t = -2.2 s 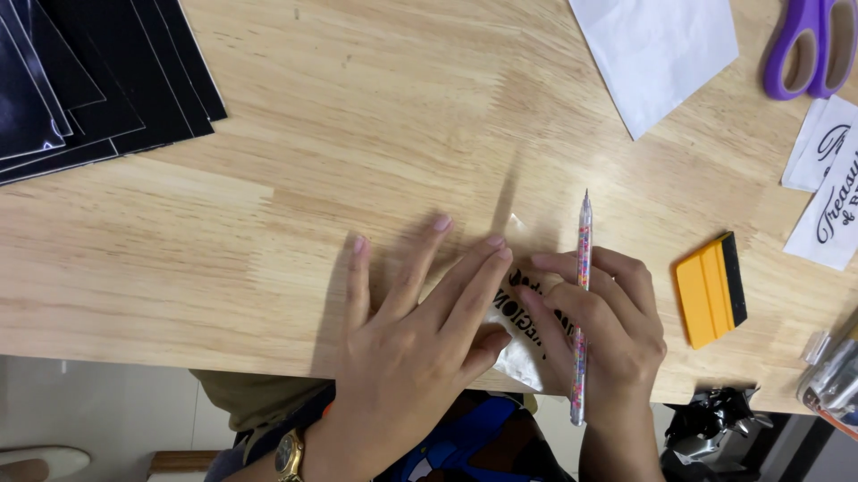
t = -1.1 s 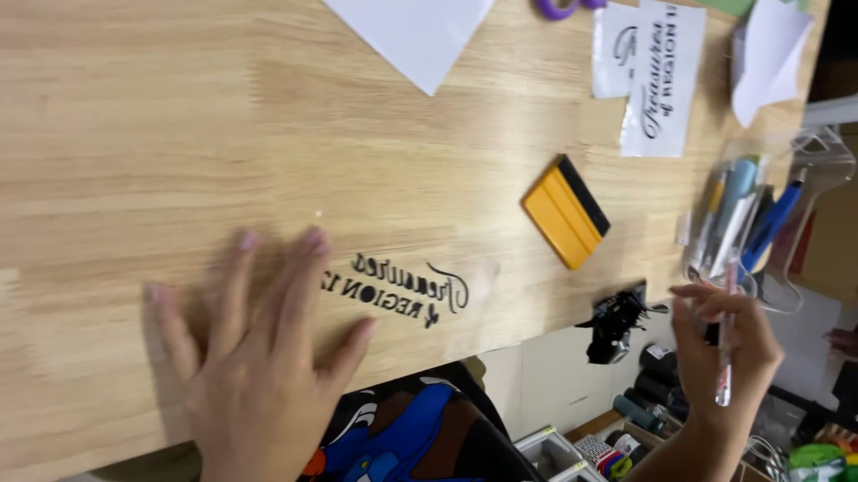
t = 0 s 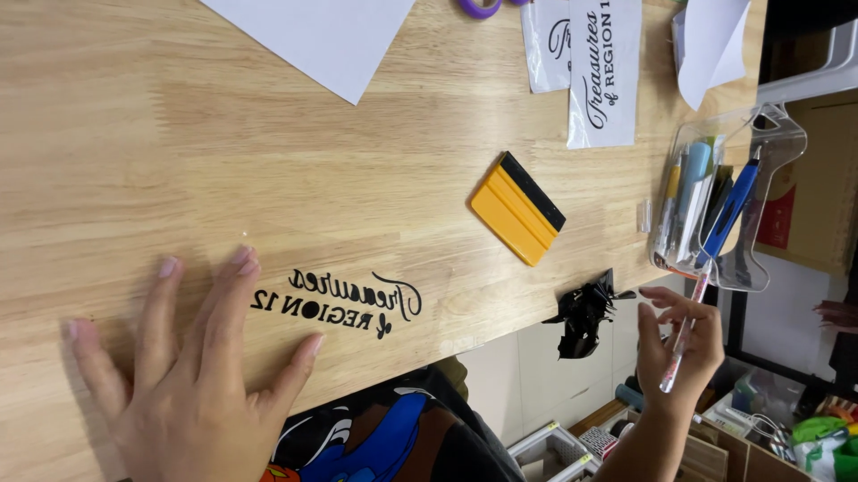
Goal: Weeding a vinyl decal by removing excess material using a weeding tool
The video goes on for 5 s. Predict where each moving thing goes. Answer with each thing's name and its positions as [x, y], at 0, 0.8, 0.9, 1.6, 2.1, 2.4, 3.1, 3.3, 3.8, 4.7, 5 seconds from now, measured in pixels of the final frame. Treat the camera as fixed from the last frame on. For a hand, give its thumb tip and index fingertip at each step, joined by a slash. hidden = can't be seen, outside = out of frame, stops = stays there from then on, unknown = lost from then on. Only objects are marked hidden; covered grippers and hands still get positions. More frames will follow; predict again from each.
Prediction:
glitter weeding pen: [685, 325] [661, 381] [612, 410] [622, 402] [627, 410] [641, 419] [625, 389] [633, 385] [629, 377] [649, 394] [634, 387]
right hand: [643, 303]/[665, 318] [607, 354]/[643, 371] [559, 370]/[612, 398] [591, 354]/[610, 379] [600, 355]/[599, 363] [616, 365]/[609, 355] [605, 349]/[616, 372] [607, 346]/[626, 374] [605, 335]/[601, 340] [610, 338]/[619, 364] [585, 345]/[588, 349]

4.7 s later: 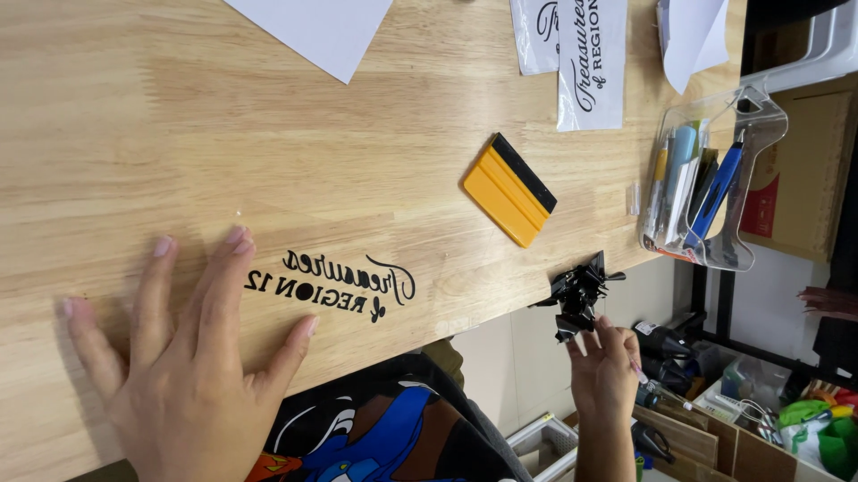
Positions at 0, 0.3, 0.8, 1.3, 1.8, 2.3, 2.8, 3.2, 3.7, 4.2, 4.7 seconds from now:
glitter weeding pen: [639, 375] [626, 370] [620, 368] [647, 383] [631, 363] [628, 366] [604, 358] [604, 352] [574, 342] [544, 358] [574, 371]
clear decal sheet with black lettering: [330, 281] [330, 281] [330, 281] [330, 281] [330, 281] [330, 281] [330, 281] [330, 281] [330, 281] [326, 285] [305, 295]
left hand: [311, 305]/[240, 239] [314, 308]/[238, 236] [311, 308]/[238, 239] [311, 309]/[236, 241] [315, 315]/[242, 246] [314, 313]/[242, 245] [314, 310]/[243, 247] [314, 314]/[241, 248] [309, 314]/[239, 248] [313, 330]/[242, 246] [212, 286]/[177, 250]
right hand: [602, 322]/[611, 346] [578, 330]/[580, 334] [581, 334]/[602, 345] [624, 335]/[618, 343] [593, 337]/[597, 352] [582, 337]/[579, 340] [565, 342]/[581, 344] [562, 333]/[586, 339] [557, 330]/[555, 342] [522, 362]/[535, 358] [534, 388]/[556, 366]

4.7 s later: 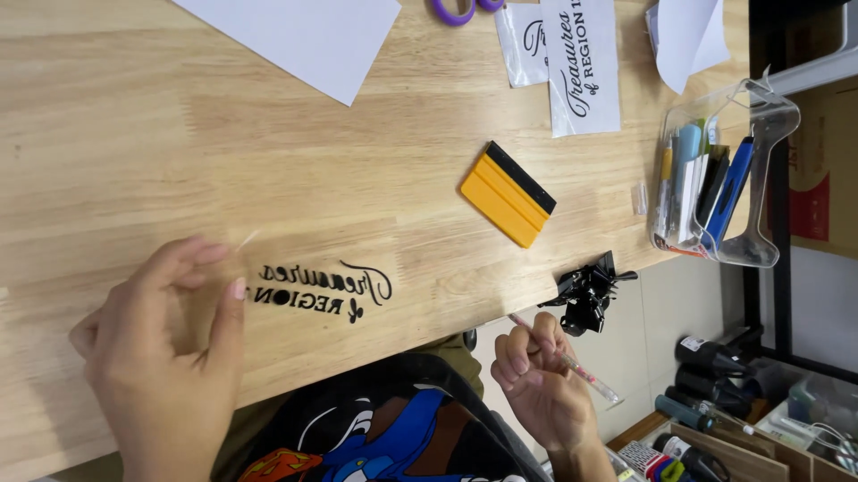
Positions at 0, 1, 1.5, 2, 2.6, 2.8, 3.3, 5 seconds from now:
glitter weeding pen: [566, 359] [525, 357] [518, 364] [529, 382] [532, 363] [507, 363] [479, 385] [671, 300]
left hand: [231, 280]/[203, 247] [293, 366]/[243, 341] [356, 401]/[346, 395] [330, 414]/[344, 406] [331, 401]/[342, 409] [343, 437]/[359, 428] [356, 458]/[384, 458] unknown
right hand: [527, 376]/[550, 356] [479, 375]/[517, 379] [429, 411]/[473, 450] [426, 415]/[469, 461] [455, 396]/[493, 421] [435, 408]/[492, 405] [414, 456]/[474, 415] [629, 280]/[658, 306]

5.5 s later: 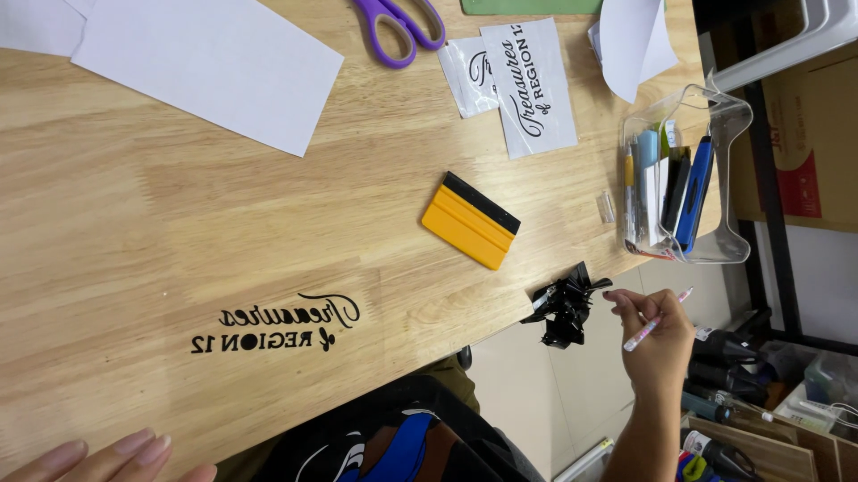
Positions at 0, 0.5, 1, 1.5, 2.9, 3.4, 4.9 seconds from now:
glitter weeding pen: [657, 320] [662, 348] [603, 404] [585, 394] [640, 300] [642, 282] [291, 396]
clear decal sheet with black lettering: [275, 328] [275, 328] [275, 328] [275, 328] [275, 328] [275, 328] [246, 324]
right hand: [621, 298]/[647, 325] [627, 338]/[648, 360] [492, 442]/[550, 452] [480, 430]/[536, 436] [607, 290]/[619, 301] [603, 279]/[616, 275] [274, 393]/[281, 388]

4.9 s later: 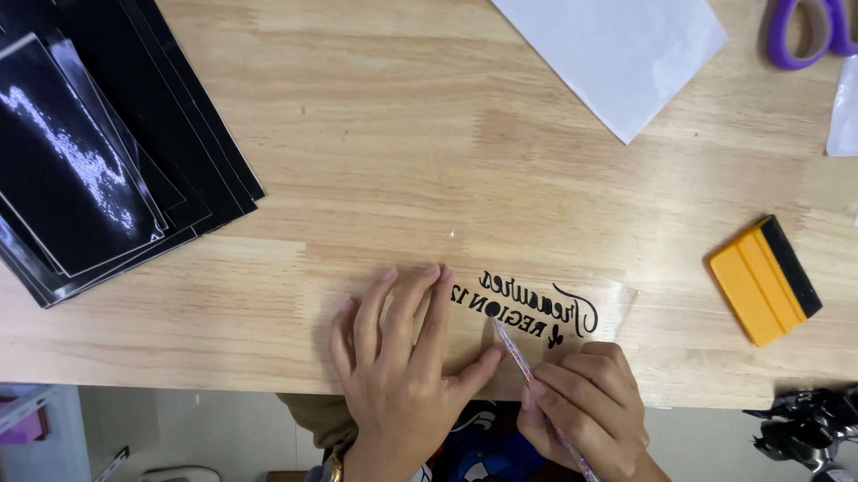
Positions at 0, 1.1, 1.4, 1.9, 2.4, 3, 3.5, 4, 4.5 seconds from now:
glitter weeding pen: [543, 399] [537, 390] [540, 393] [556, 397] [546, 396] [550, 394] [557, 392] [564, 392] [692, 415]
small oval black vinyl scrap: [492, 308] [492, 308] [492, 308] [492, 308] [492, 308] [492, 308] [492, 308] [510, 314] [582, 341]
right hand: [523, 386]/[535, 386] [523, 382]/[535, 380] [524, 383]/[539, 382] [538, 388]/[553, 386] [532, 384]/[544, 386] [535, 383]/[544, 379] [542, 384]/[549, 373] [550, 383]/[558, 371] [692, 412]/[679, 400]

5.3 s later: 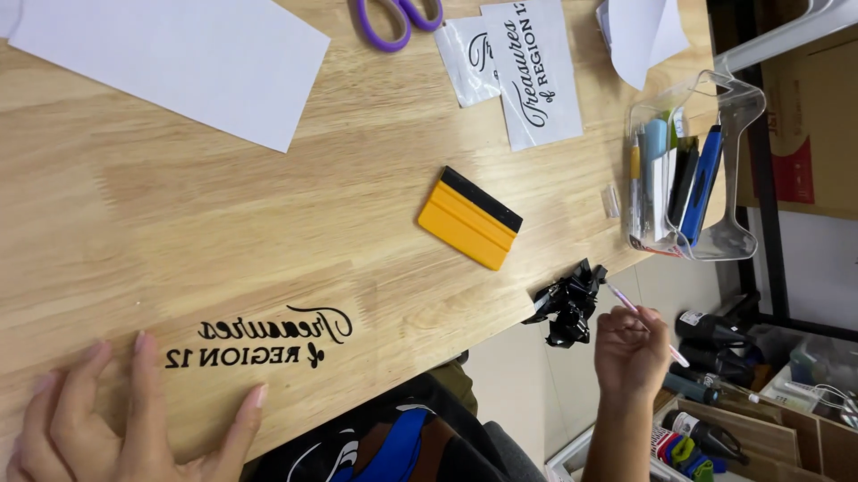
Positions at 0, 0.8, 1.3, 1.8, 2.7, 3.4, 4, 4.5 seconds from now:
glitter weeding pen: [645, 323] [697, 356] [399, 379] [293, 383] [292, 380] [295, 382] [318, 367] [305, 376]
clear decal sheet with black lettering: [257, 340] [257, 340] [257, 340] [240, 337] [200, 339] stops
left hand: [256, 386]/[150, 344] [254, 387]/[143, 341] [252, 385]/[131, 344] [221, 367]/[132, 336] [196, 372]/[130, 332] [195, 375]/[127, 331] stops
right hand: [640, 312]/[644, 321] [679, 358]/[677, 355] [386, 375]/[386, 358] [276, 383]/[281, 374] [280, 382]/[284, 371] [285, 383]/[287, 372] [306, 371]/[309, 354] [292, 375]/[296, 366]

